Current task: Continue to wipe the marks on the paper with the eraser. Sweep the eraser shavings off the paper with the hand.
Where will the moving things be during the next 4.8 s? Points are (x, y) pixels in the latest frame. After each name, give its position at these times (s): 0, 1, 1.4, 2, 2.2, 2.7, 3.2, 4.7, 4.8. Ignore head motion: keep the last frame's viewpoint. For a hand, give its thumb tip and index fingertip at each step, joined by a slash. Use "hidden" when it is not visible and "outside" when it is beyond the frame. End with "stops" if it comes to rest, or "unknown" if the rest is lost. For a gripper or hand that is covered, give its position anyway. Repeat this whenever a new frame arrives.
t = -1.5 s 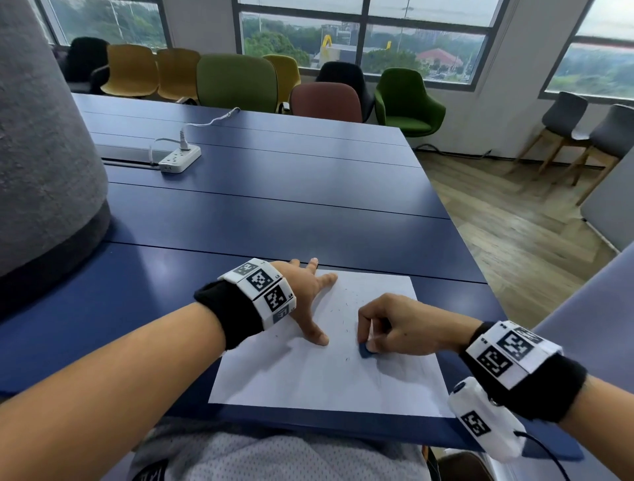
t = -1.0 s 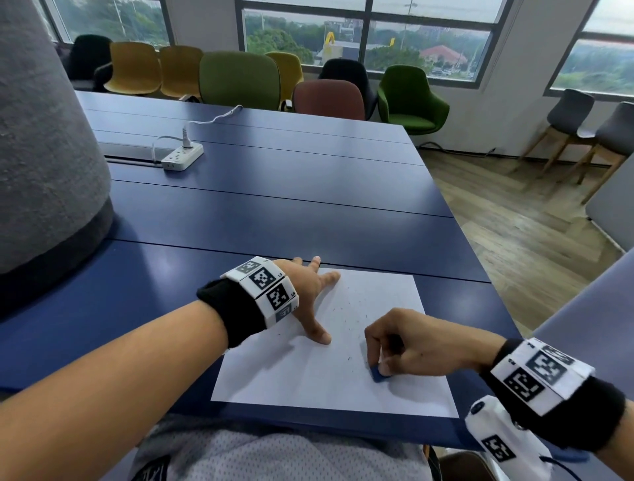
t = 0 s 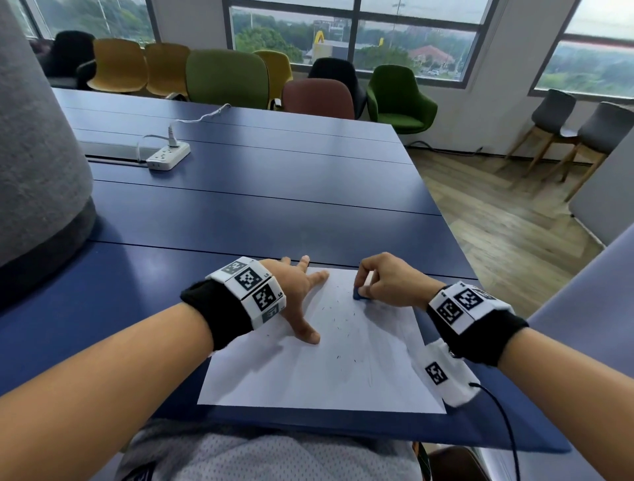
small blue eraser: (358, 294) (364, 311) (366, 341) (370, 364) (370, 356) (373, 370) (407, 379) (412, 392) (412, 391)
left hand: (316, 345)/(327, 269) (316, 345)/(326, 269) (316, 345)/(327, 270) (316, 344)/(326, 269) (316, 344)/(326, 269) (316, 345)/(326, 270) (316, 344)/(328, 270) (320, 352)/(297, 293) (337, 350)/(321, 290)
right hand: (360, 292)/(358, 291) (366, 307)/(363, 308) (370, 337)/(367, 339) (374, 359)/(371, 363) (373, 351)/(371, 354) (374, 363)/(371, 366) (404, 390)/(398, 384) (409, 407)/(405, 393) (406, 407)/(403, 391)

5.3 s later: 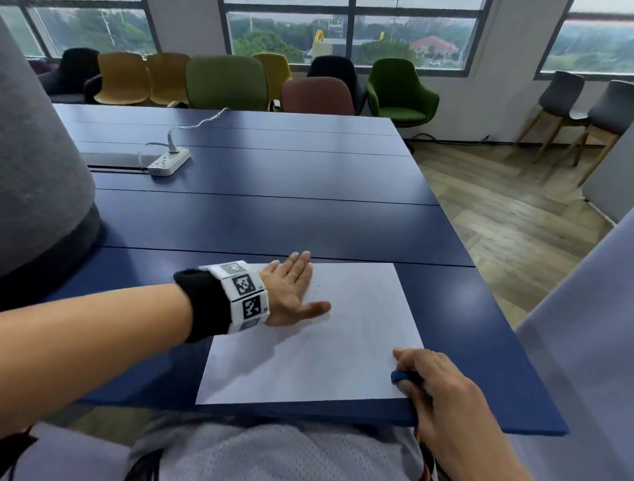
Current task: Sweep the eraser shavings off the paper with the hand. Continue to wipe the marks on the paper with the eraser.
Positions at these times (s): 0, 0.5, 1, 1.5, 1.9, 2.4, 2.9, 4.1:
small blue eraser: (403, 377) (402, 377) (399, 374) (359, 308) (352, 305) (354, 324) (371, 273) (348, 287)
left hand: (326, 308)/(311, 264) (338, 321)/(333, 273) (321, 324)/(317, 270) (340, 352)/(346, 272) (340, 351)/(347, 271) (338, 352)/(344, 272) (326, 361)/(339, 277) (333, 352)/(330, 280)
right hand: (401, 393)/(396, 377) (400, 395)/(396, 382) (396, 392)/(392, 382) (361, 310)/(362, 308) (355, 308)/(353, 308) (356, 325)/(353, 321) (373, 275)/(373, 275) (353, 287)/(348, 288)

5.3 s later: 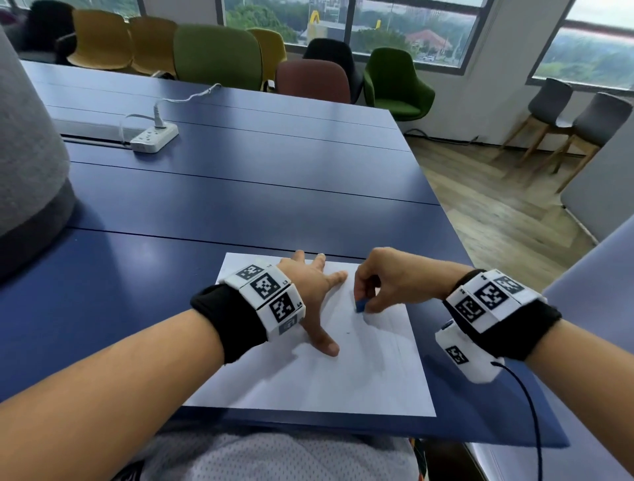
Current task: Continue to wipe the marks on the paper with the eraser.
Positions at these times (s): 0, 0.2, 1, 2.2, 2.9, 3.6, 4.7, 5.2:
small blue eraser: (361, 305) (357, 287) (363, 334) (372, 352) (356, 296) (367, 292) (374, 319) (379, 346)
right hand: (365, 310)/(361, 304) (362, 291)/(358, 287) (367, 338)/(360, 331) (378, 358)/(371, 351) (362, 301)/(356, 297) (372, 292)/(367, 288) (379, 318)/(374, 317) (381, 343)/(378, 344)

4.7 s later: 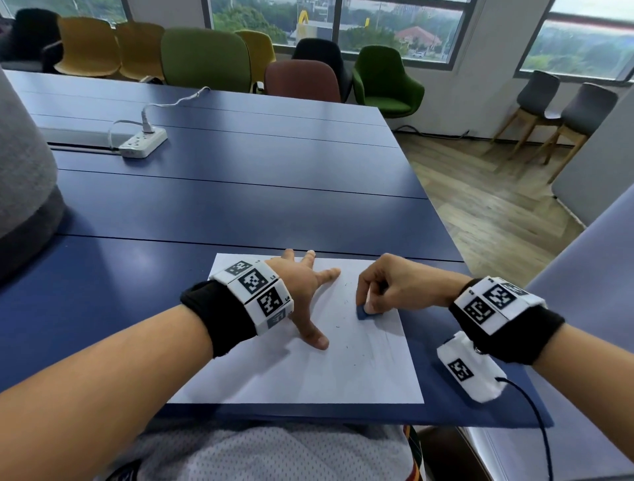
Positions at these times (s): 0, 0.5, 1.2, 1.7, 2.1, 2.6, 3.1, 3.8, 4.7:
small blue eraser: (364, 312) (368, 338) (374, 357) (376, 353) (361, 281) (359, 279) (363, 279) (370, 277) (374, 286)
left hand: (326, 350)/(338, 266) (325, 351)/(339, 267) (326, 351)/(338, 266) (324, 350)/(338, 266) (326, 350)/(339, 265) (327, 350)/(340, 266) (326, 350)/(339, 266) (331, 349)/(352, 264) (330, 345)/(351, 262)
right hand: (368, 311)/(364, 310) (371, 335)/(368, 336) (377, 352)/(372, 355) (380, 347)/(376, 349) (364, 281)/(362, 281) (360, 276)/(357, 277) (365, 276)/(362, 276) (373, 274)/(369, 275) (376, 282)/(374, 284)

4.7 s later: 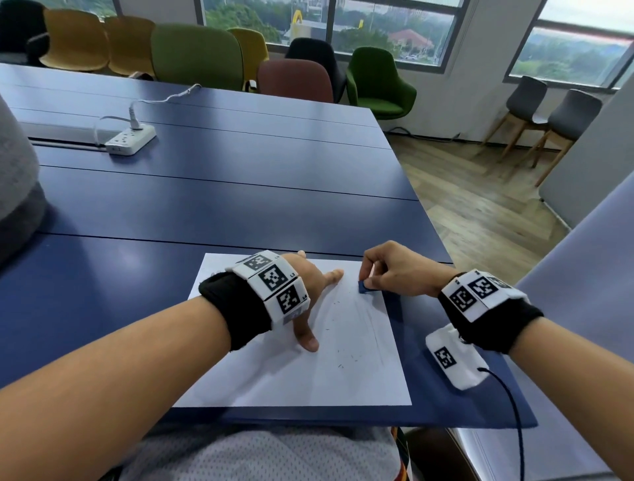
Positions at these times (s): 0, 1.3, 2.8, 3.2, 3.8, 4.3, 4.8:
small blue eraser: (364, 287) (363, 299) (370, 313) (376, 318) (377, 335) (384, 348) (380, 347)
left hand: (318, 346)/(340, 263) (318, 346)/(340, 262) (320, 348)/(341, 261) (317, 346)/(340, 261) (318, 347)/(340, 260) (312, 355)/(338, 270) (338, 388)/(362, 293)
right hand: (365, 283)/(363, 285) (365, 298)/(363, 300) (373, 309)/(370, 311) (378, 315)/(376, 318) (382, 330)/(378, 334) (385, 343)/(384, 344) (380, 345)/(381, 345)

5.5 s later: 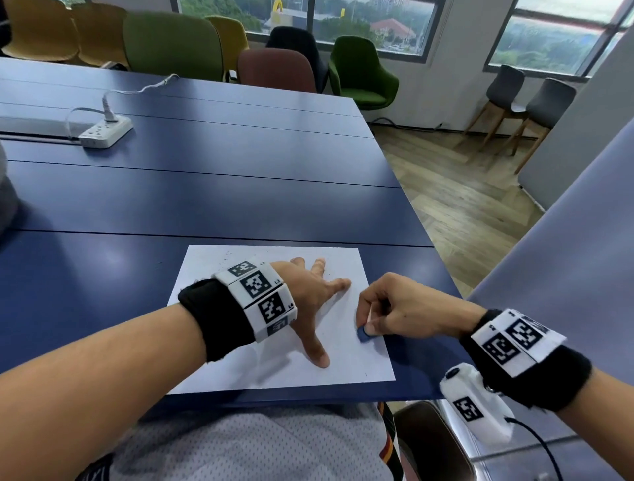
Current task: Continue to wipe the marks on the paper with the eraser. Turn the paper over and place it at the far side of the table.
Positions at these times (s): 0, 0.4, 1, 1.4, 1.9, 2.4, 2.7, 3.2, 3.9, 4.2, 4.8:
small blue eraser: (364, 334) (363, 326) (363, 306) (367, 322) (347, 270) (369, 248) (374, 256) stops
white sheet of paper: (272, 315) (272, 315) (272, 315) (272, 315) (272, 315) (272, 315) (272, 315) (277, 307) (267, 282) (256, 247) (231, 201)
left hand: (326, 367)/(350, 277) (327, 368)/(351, 276) (327, 367)/(349, 275) (326, 367)/(345, 274) (319, 361)/(311, 284) (311, 328)/(295, 271) (220, 249)/(212, 227) (185, 246)/(196, 227) (188, 208)/(191, 213) (166, 176)/(168, 179) (131, 132)/(138, 130)
right hand: (365, 328)/(363, 330) (366, 321)/(364, 324) (365, 300)/(362, 303) (369, 318)/(367, 320) (352, 267)/(352, 266) (374, 248)/(374, 247) (355, 252)/(356, 242) (338, 262)/(336, 245) (353, 238)/(352, 221) (353, 203)/(352, 176) (358, 176)/(355, 142)

